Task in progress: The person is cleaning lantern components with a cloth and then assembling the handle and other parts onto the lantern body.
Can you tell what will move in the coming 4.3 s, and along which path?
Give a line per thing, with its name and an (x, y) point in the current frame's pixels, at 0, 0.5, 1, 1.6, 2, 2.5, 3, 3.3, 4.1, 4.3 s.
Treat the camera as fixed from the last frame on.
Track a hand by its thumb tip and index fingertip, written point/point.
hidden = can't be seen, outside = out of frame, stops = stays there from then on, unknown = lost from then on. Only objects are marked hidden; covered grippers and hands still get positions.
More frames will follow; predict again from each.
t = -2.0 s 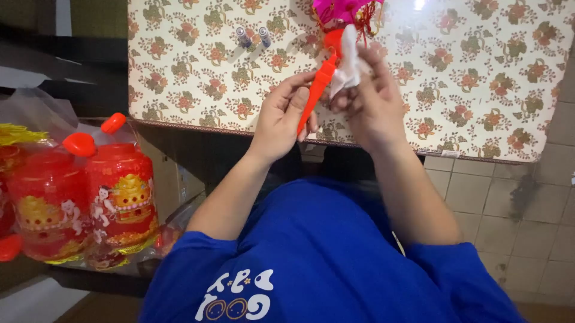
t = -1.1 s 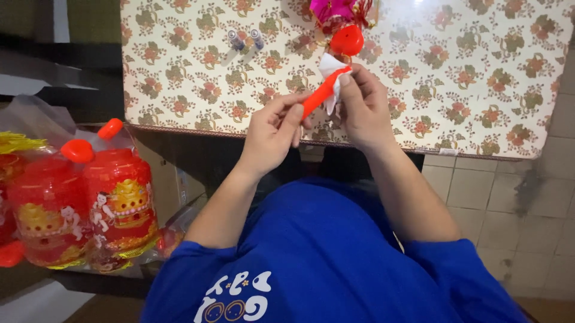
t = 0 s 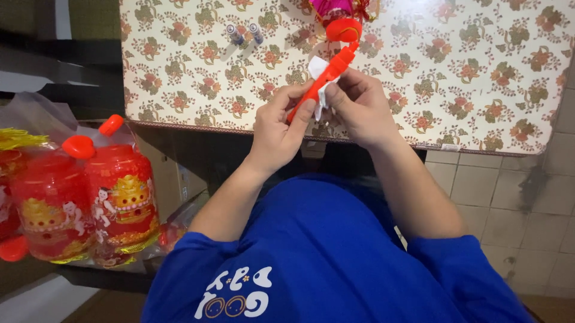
white cleaning cloth: (319, 76) (345, 54) (313, 79) (298, 85) (325, 70) (351, 73) (334, 79) (333, 94) (312, 119) (312, 114)
red lantern handle stick: (322, 83) (299, 79) (300, 93) (292, 100) (296, 97) (315, 78) (337, 72) (332, 94) (313, 92) (314, 97)
left hand: (309, 103)/(313, 87) (291, 96)/(291, 79) (300, 103)/(293, 90) (285, 114)/(277, 102) (276, 112)/(265, 115) (285, 104)/(287, 110) (312, 106)/(306, 109) (306, 70)/(311, 63) (315, 58)/(311, 59) (321, 65)/(310, 71)
right hand: (326, 87)/(317, 80) (344, 74)/(345, 59) (319, 85)/(317, 74) (304, 92)/(303, 84) (333, 78)/(334, 67) (355, 82)/(362, 59) (347, 74)/(324, 73) (345, 79)/(316, 92) (320, 102)/(301, 121) (320, 94)/(300, 123)

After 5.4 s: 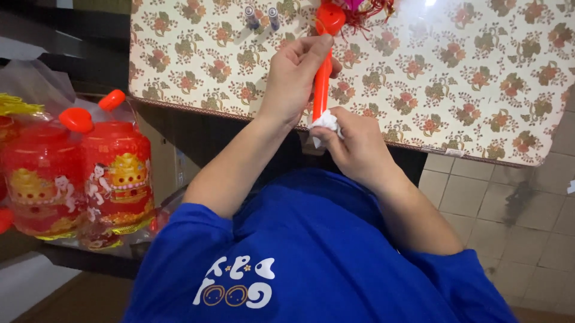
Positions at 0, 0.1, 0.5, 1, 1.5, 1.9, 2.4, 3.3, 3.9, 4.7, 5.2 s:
white cleaning cloth: (325, 125) (321, 129) (373, 62) (384, 47) (384, 46) (344, 48) (322, 91) (327, 85) (320, 89) (321, 81) (322, 82)
red lantern handle stick: (321, 85) (317, 88) (292, 65) (254, 85) (254, 85) (284, 133) (297, 150) (296, 163) (297, 171) (300, 166) (300, 171)
red heart-shaped battery case: (330, 18) (330, 18) (330, 18) (330, 18) (343, 25) (327, 58) (328, 67) (309, 85) (309, 93) stops
left hand: (327, 39)/(333, 47) (330, 42)/(334, 51) (298, 67)/(301, 63) (340, 52)/(327, 2) (347, 31)/(339, 45) (328, 61)/(327, 73) (308, 78)/(317, 83) (315, 101)/(306, 73) (315, 109)/(314, 84) (311, 107)/(313, 83) (320, 110)/(313, 80)
right hand: (315, 129)/(321, 128) (313, 133)/(316, 125) (390, 53)/(361, 63) (394, 36)/(404, 38) (395, 37)/(404, 41) (349, 55)/(354, 56) (327, 93)/(331, 90) (334, 91)/(341, 81) (322, 103)/(320, 90) (326, 87)/(326, 77) (330, 83)/(327, 78)

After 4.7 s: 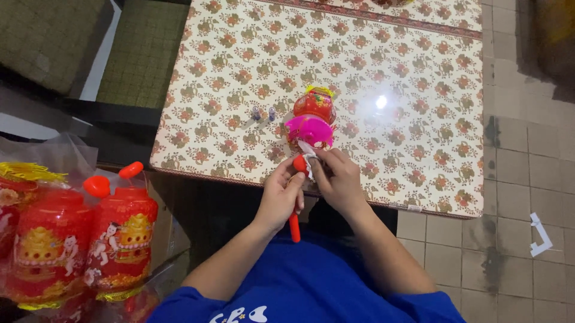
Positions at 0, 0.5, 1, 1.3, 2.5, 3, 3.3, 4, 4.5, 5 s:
white cleaning cloth: (308, 156) (310, 156) (310, 161) (308, 162) (316, 155) (323, 159) (324, 148) (333, 159) (335, 165) (332, 155)
red lantern handle stick: (294, 224) (295, 227) (297, 224) (292, 222) (294, 220) (286, 219) (287, 220) (284, 222) (285, 218) (287, 214)
red heart-shaped battery case: (300, 163) (302, 165) (302, 167) (303, 167) (308, 164) (308, 157) (314, 158) (321, 158) (320, 159) (304, 159)
left hand: (301, 175)/(301, 159) (309, 177)/(301, 156) (306, 168)/(306, 168) (305, 167)/(312, 180) (297, 162)/(305, 152) (306, 166)/(299, 155) (310, 166)/(307, 152) (311, 163)/(310, 145) (314, 175)/(312, 144) (303, 166)/(301, 157)
right hand: (312, 160)/(312, 153) (315, 156)/(313, 154) (317, 162)/(313, 157) (316, 162)/(312, 159) (309, 173)/(313, 144) (317, 166)/(321, 155) (319, 167)/(325, 149) (322, 162)/(320, 161) (321, 164)/(324, 163) (338, 165)/(331, 167)

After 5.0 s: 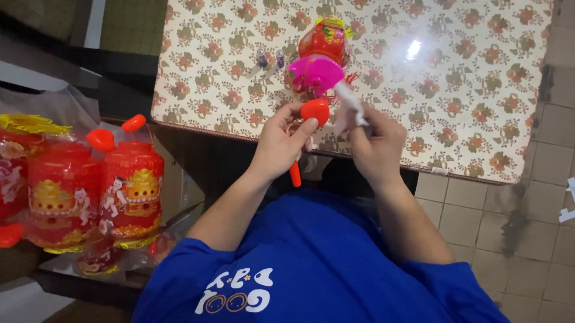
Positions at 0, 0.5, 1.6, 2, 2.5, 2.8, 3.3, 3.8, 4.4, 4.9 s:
white cleaning cloth: (349, 108) (317, 115) (360, 99) (363, 136) (347, 154) (322, 125) (338, 107) (341, 77) (341, 80) (337, 73)
red lantern with pink top and yellow tassel: (322, 54) (322, 54) (337, 48) (336, 100) (306, 110) (308, 108) (306, 114) (314, 125) (313, 117) (321, 126)
red heart-shaped battery case: (315, 111) hidden (316, 121) (329, 153) (308, 158) hidden hidden hidden hidden hidden
left hand: (314, 120)/(313, 109) (313, 127)/(313, 109) (317, 139)/(309, 102) (281, 114)/(263, 90) (315, 134)/(290, 74) (322, 130)/(292, 77) (328, 138)/(273, 91) (316, 152)/(305, 98) (313, 148)/(292, 83) (308, 146)/(304, 92)
right hand: (356, 119)/(346, 121) (340, 127)/(314, 113) (343, 86)/(350, 84) (350, 137)/(344, 133) (338, 147)/(352, 138) (331, 168)/(331, 137) (316, 164)/(339, 120) (345, 143)/(343, 98) (348, 131)/(340, 94) (320, 145)/(350, 91)

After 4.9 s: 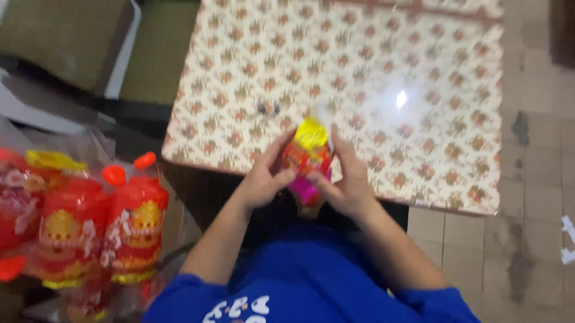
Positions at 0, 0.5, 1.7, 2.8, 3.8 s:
white cleaning cloth: (322, 117) (307, 142) (306, 152) (318, 145) (282, 228)
red lantern with pink top and yellow tassel: (308, 158) (286, 159) (285, 162) (299, 158) (262, 235)
left hand: (299, 176)/(295, 132) (280, 171)/(276, 137) (278, 162)/(283, 144) (278, 162)/(289, 130) (258, 247)/(255, 188)
right hand: (310, 176)/(334, 131) (309, 178)/(306, 151) (307, 175)/(306, 148) (305, 172)/(322, 134) (279, 265)/(280, 216)

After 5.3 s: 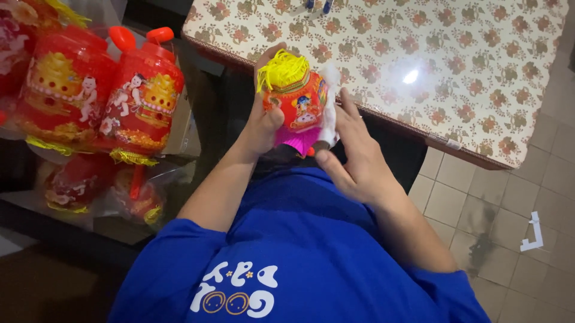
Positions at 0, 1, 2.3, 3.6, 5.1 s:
white cleaning cloth: (329, 106) (342, 114) (346, 107) (356, 100) (356, 126)
red lantern with pink top and yellow tassel: (295, 100) (311, 112) (311, 105) (325, 92) (328, 108)
left hand: (278, 112)/(281, 51) (307, 146)/(295, 83) (306, 134)/(299, 69) (300, 103)/(303, 61) (328, 138)/(315, 73)
right hand: (320, 154)/(319, 109) (330, 127)/(337, 109) (343, 112)/(346, 97) (344, 116)/(362, 92) (322, 133)/(359, 82)

